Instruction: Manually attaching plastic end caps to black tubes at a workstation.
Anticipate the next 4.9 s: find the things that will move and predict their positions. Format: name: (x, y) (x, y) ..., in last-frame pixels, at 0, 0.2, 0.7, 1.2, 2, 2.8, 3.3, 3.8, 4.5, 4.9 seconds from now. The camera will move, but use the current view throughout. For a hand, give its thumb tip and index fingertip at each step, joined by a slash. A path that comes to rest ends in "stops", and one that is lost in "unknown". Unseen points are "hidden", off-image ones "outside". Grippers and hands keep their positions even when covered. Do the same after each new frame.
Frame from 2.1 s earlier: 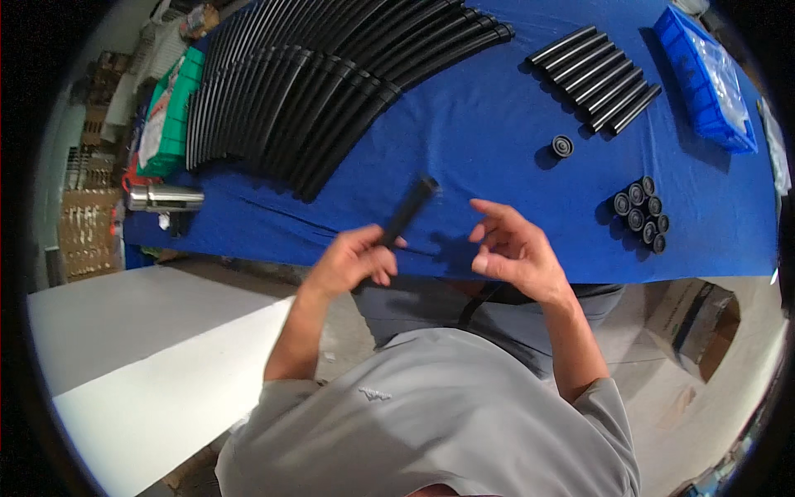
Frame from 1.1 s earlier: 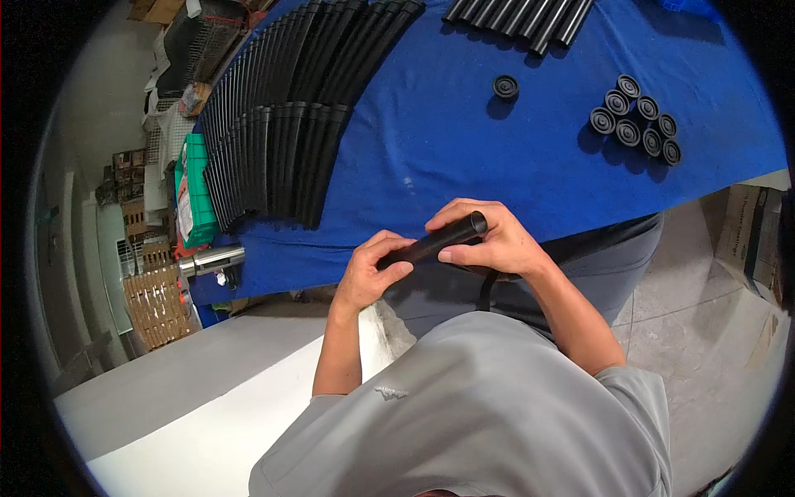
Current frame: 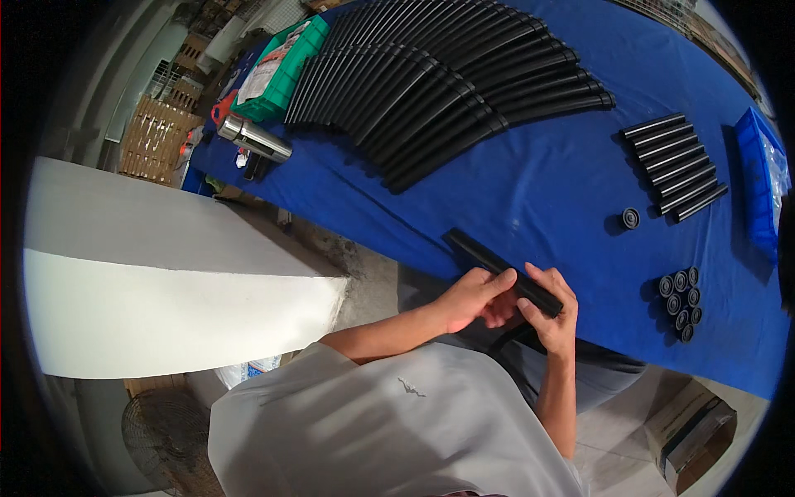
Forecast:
black plastic tube: (503, 271) (512, 267) (499, 293) (498, 301) (485, 290) (503, 272) (496, 287) (485, 245) (494, 223) (489, 222)
black round end cap: (630, 219) (630, 219) (630, 219) (630, 219) (630, 219) (630, 219) (630, 219) (630, 219) (598, 235) (580, 243)
left hand: (513, 280)/(512, 298) (513, 297)/(504, 271) (470, 303)/(473, 287) (468, 315)/(471, 301) (472, 318)/(483, 303) (485, 279)/(480, 260) (473, 298)/(482, 276) (484, 250)/(502, 233) (513, 233)/(524, 219) (512, 233)/(519, 217)
right hand: (520, 304)/(528, 265) (524, 295)/(533, 266) (511, 308)/(514, 273) (509, 316)/(508, 285) (509, 319)/(512, 277) (512, 296)/(520, 270) (513, 305)/(517, 275) (505, 302)/(519, 262) (619, 235)/(630, 201) (580, 255)/(591, 226)

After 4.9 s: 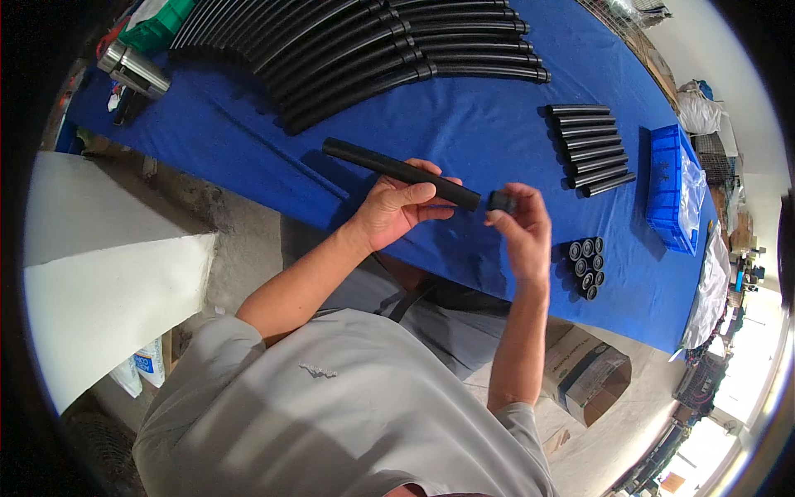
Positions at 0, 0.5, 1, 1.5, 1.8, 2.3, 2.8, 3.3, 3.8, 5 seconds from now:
black plastic tube: (402, 171) (410, 166) (407, 168) (413, 165) (413, 163) (434, 179) (424, 185) stops
black round end cap: (499, 203) (488, 212) (487, 215) (488, 218) (488, 215) (496, 230) (485, 235) (491, 230) (495, 229) (487, 242)
left hand: (429, 186)/(437, 169) (442, 185)/(444, 168) (445, 193)/(446, 174) (452, 194)/(452, 175) (452, 192)/(451, 174) (428, 177)/(436, 162) (422, 180)/(428, 167) stops
right hand: (494, 213)/(506, 186) (472, 220)/(480, 194) (466, 223)/(477, 201) (469, 221)/(483, 202) (469, 217)/(483, 199) (471, 221)/(479, 207) (457, 227)/(475, 211) (462, 224)/(470, 213) (472, 223)/(479, 210) (460, 226)/(479, 212)

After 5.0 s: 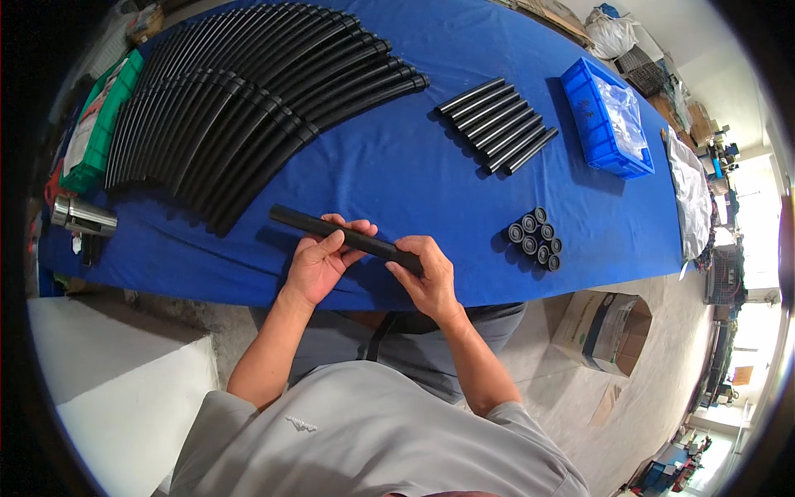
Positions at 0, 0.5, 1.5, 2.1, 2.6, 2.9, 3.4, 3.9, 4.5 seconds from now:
black round end cap: (416, 265) (428, 269) (430, 264) (429, 270) (423, 281) (423, 281) (428, 275) (421, 281) (423, 280)
right hand: (391, 259)/(401, 239) (400, 268)/(405, 250) (402, 265)/(407, 252) (400, 274)/(405, 256) (402, 267)/(409, 246) (402, 267)/(409, 247) (400, 278)/(408, 256) (402, 269)/(411, 246) (404, 265)/(412, 245)

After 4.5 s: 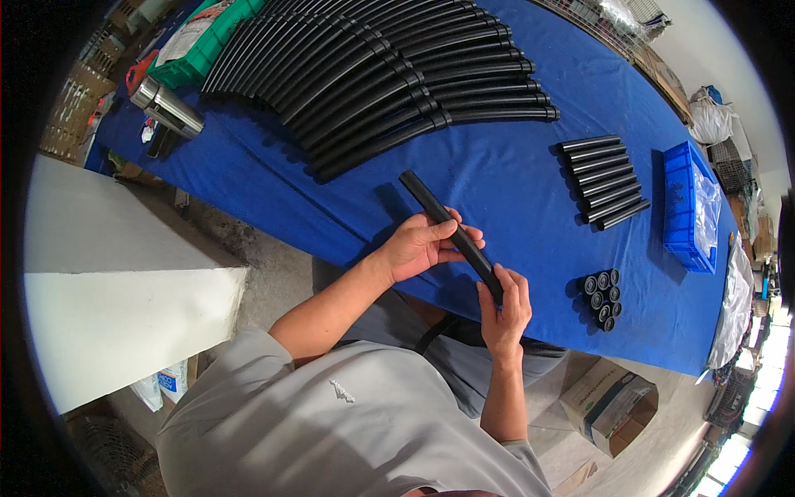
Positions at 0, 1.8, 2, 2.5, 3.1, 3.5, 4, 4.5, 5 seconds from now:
black plastic tube: (455, 234) (454, 231) (453, 233) (454, 234) (457, 229) (453, 242) (429, 173) (327, 74) (325, 78)
black round end cap: (499, 297) (506, 289) (503, 291) (499, 292) (518, 273) (525, 277) (498, 173) (372, 36) (371, 38)
left hand: (453, 221)/(460, 218) (455, 225)/(458, 218) (449, 226)/(456, 216) (448, 222)/(457, 216) (449, 229)/(456, 214) (422, 202)/(424, 178) (432, 189)/(433, 165) (352, 84)/(347, 67) (350, 86)/(344, 67)
right hand: (486, 277)/(502, 262) (485, 276)/(495, 263) (480, 281)/(494, 263) (483, 275)/(502, 256) (495, 264)/(501, 250) (510, 269)/(514, 261) (525, 262)/(534, 238) (521, 259)/(518, 244) (521, 260)/(517, 246)

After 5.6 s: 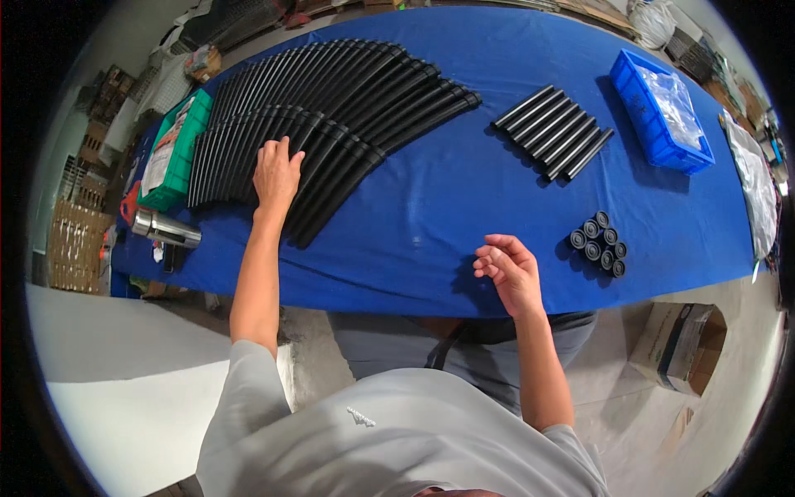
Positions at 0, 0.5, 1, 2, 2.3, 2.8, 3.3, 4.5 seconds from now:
black plastic tube: (523, 106) (523, 106) (521, 104) (425, 267) (423, 269) (430, 282) (435, 283) (428, 287)
left hand: (302, 154)/(289, 138) (495, 139)/(495, 114) (489, 126)/(494, 117) (367, 300)/(387, 277) (374, 280)/(381, 260) (391, 295)/(390, 269) (402, 300)/(408, 273) (394, 301)/(391, 280)
right hand: (495, 247)/(489, 238) (468, 265)/(467, 254) (467, 263)/(466, 254) (461, 265)/(461, 235) (456, 278)/(456, 252) (441, 295)/(446, 273) (442, 294)/(442, 268) (440, 302)/(435, 271)

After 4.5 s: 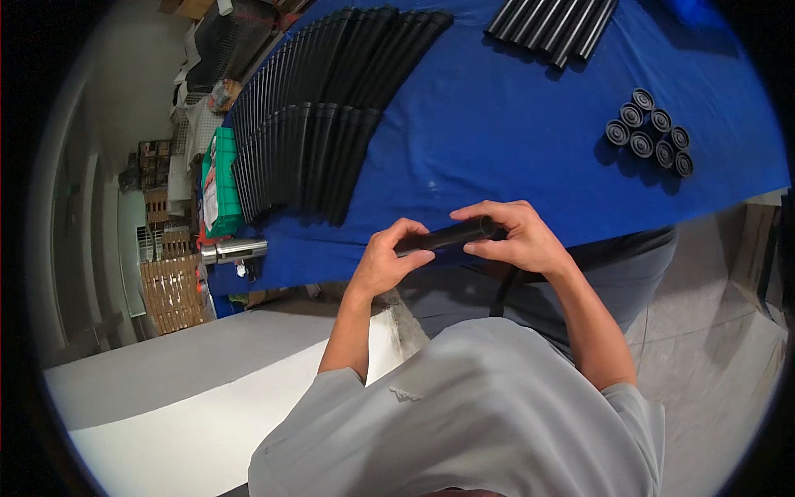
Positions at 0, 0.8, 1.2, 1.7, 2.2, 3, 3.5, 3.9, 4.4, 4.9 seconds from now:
black plastic tube: (445, 236) (454, 238) (456, 240) (448, 242) (452, 241) (431, 159) (416, 190) (421, 190) (420, 188) (414, 206)
black round end cap: (616, 132) (616, 132) (616, 132) (616, 132) (616, 132) (616, 132) (609, 131) (604, 130) (543, 132) (534, 135)
left hand: (431, 255)/(424, 234) (431, 260)/(428, 245) (430, 259)/(435, 249) (436, 266)/(426, 245) (429, 259)/(432, 246) (457, 197)/(457, 166) (450, 187)/(452, 165) (459, 186)/(462, 166) (459, 181)/(460, 164) (430, 197)/(449, 184)
right hand: (470, 248)/(457, 215) (465, 247)/(456, 215) (466, 250)/(459, 220) (472, 256)/(458, 225) (468, 255)/(455, 224) (508, 172)/(488, 174) (608, 153)/(598, 105) (615, 141)/(605, 108) (553, 150)/(539, 110) (477, 214)/(475, 171)

